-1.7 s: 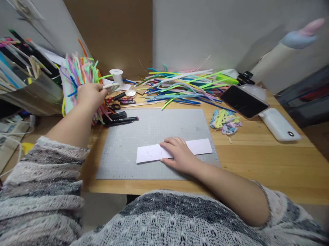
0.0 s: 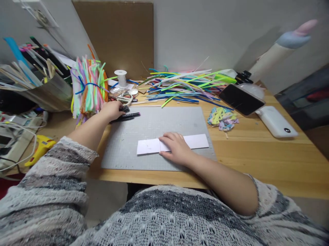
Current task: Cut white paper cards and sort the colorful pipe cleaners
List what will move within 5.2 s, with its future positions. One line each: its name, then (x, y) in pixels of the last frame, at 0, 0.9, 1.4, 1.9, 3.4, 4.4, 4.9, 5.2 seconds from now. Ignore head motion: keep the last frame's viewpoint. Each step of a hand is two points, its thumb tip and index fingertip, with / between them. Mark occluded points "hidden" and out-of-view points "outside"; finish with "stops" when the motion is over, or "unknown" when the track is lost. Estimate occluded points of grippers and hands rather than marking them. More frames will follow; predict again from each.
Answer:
black utility knife: (124, 109) (177, 130) (177, 129) (179, 127) stops
small white card with pencil marks: (149, 146) (151, 146) (118, 134) (125, 147) (120, 148) (123, 150) (154, 149) (155, 147)
left hand: (125, 114)/(123, 109) (153, 151)/(152, 136) (122, 141)/(114, 130) (130, 146)/(123, 133) (153, 177)/(148, 155) (126, 161)/(130, 138) (158, 162)/(156, 134) (158, 160)/(158, 134)
right hand: (161, 153)/(159, 140) (177, 133)/(170, 128) (176, 130)/(179, 132) (181, 126)/(176, 127) (176, 132)/(178, 130) stops

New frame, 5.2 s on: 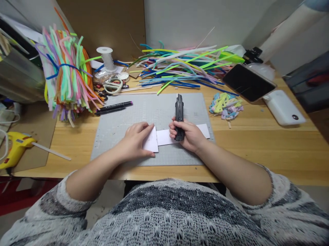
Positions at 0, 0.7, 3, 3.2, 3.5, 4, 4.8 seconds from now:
black utility knife: (179, 118) (179, 118) (162, 150) (161, 151) (160, 150) (160, 150) (161, 159)
left hand: (154, 154)/(154, 126) (155, 156)/(153, 127) (154, 153)/(154, 140) stops
right hand: (174, 122)/(175, 119) (174, 123)/(175, 119) (163, 164)/(164, 138) (163, 164)/(162, 138) (161, 163)/(160, 138) (163, 161)/(157, 138) (164, 171)/(159, 143)

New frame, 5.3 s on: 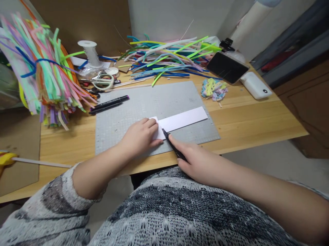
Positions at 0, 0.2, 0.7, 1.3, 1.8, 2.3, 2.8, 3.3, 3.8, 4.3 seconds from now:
black utility knife: (174, 146) (174, 148) (176, 151) (195, 126) (183, 113) (179, 103) (175, 100) stops
small white card with pencil marks: (158, 129) (158, 129) (158, 129) (133, 110) (128, 112) stops
long white card strip: (176, 122) (176, 122) (176, 122) (176, 122) (172, 123) (169, 127) (176, 126) (174, 129) (171, 133) (176, 125)
left hand: (162, 141)/(158, 132) (162, 141)/(158, 131) (162, 141)/(158, 130) (140, 118)/(135, 104) (167, 158)/(170, 135) (158, 139)/(156, 125) (155, 138)/(155, 122) (157, 141)/(157, 123) (159, 142)/(158, 122) (164, 131)/(160, 109)
right hand: (181, 159)/(169, 136) (182, 161)/(169, 138) (185, 165)/(171, 141) (197, 137)/(193, 115) (181, 116)/(180, 110) (180, 112)/(175, 100) (165, 138)/(158, 121) (164, 140)/(158, 121) (165, 143)/(158, 121) (178, 135)/(167, 108)

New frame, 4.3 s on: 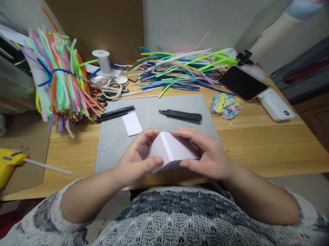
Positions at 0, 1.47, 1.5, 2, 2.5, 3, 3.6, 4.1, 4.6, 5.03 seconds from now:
small white card with pencil marks: (132, 124) (132, 124) (132, 124) (132, 124) (132, 124) (132, 124) (133, 124) (126, 90) (210, 132) (215, 135)
long white card strip: (178, 150) (186, 174) (185, 175) (195, 148) (201, 142) (200, 143) (211, 132) (203, 115) (246, 99) (196, 92)
small plain white card: hidden hidden hidden (154, 149) (154, 154) (160, 157) (162, 157) stops
left hand: (164, 162)/(162, 133) (166, 148)/(165, 149) (166, 149)/(165, 149) (153, 144)/(155, 141) (131, 153)/(138, 146) (157, 165)/(159, 150) (137, 135)/(130, 116) (136, 92)/(123, 87) (211, 148)/(209, 125) (185, 178)/(195, 154)
right hand: (179, 167)/(170, 136) (183, 176)/(179, 177) (184, 176)/(179, 178) (195, 156)/(186, 156) (196, 151)/(191, 129) (209, 150)/(208, 129) (219, 144)/(220, 126) (216, 127)/(211, 118) (247, 107)/(243, 103) (206, 104)/(207, 92)

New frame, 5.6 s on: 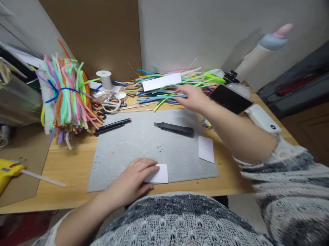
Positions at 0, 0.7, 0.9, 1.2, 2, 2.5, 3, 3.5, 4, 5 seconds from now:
black utility knife: (174, 128) (175, 134) (175, 136) (171, 146) (173, 155) (170, 151) (170, 155) (170, 156) (168, 152) (168, 158)
small plain white card: (157, 174) (160, 149) (163, 151) (160, 155) (162, 166) (147, 148) (148, 150) (147, 152) (160, 169) (149, 152)
left hand: (152, 186)/(161, 169) (158, 160)/(159, 138) (160, 162)/(164, 146) (156, 162)/(163, 156) (166, 173)/(168, 157) (146, 152)/(145, 152) (148, 153)/(146, 152) (147, 156)/(144, 157) (160, 164)/(162, 156) (150, 156)/(144, 162)
right hand: (176, 99)/(174, 95) (172, 144)/(170, 133) (168, 147)/(168, 135) (168, 146)/(166, 144) (165, 158)/(164, 149) (173, 163)/(169, 143) (178, 165)/(169, 150) (179, 168)/(169, 151) (166, 166)/(163, 152) (182, 174)/(171, 154)

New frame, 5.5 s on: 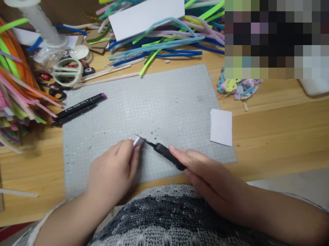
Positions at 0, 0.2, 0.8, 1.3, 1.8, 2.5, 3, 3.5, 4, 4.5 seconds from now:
black utility knife: (165, 152) (165, 152) (166, 151) (165, 152) (165, 151) (163, 152) (159, 169) (159, 173) (157, 178) (165, 162)
small plain white card: (138, 142) (138, 142) (138, 142) (139, 142) (138, 142) (128, 147) (129, 148) (127, 150) (126, 153) (122, 159)
left hand: (138, 150)/(132, 158) (138, 150)/(132, 157) (138, 149)/(131, 157) (137, 149)/(131, 158) (137, 149)/(131, 158) (130, 152)/(134, 145) (126, 159)/(128, 152) (123, 162)/(124, 159) (123, 163)/(124, 160) (124, 163)/(119, 164)
right hand: (186, 175)/(168, 148) (187, 175)/(169, 148) (187, 174)/(168, 146) (185, 171)/(165, 148) (188, 169)/(166, 147) (186, 176)/(166, 151) (185, 187)/(161, 181) (187, 189)/(161, 188) (187, 195)/(158, 196) (189, 182)/(167, 178)

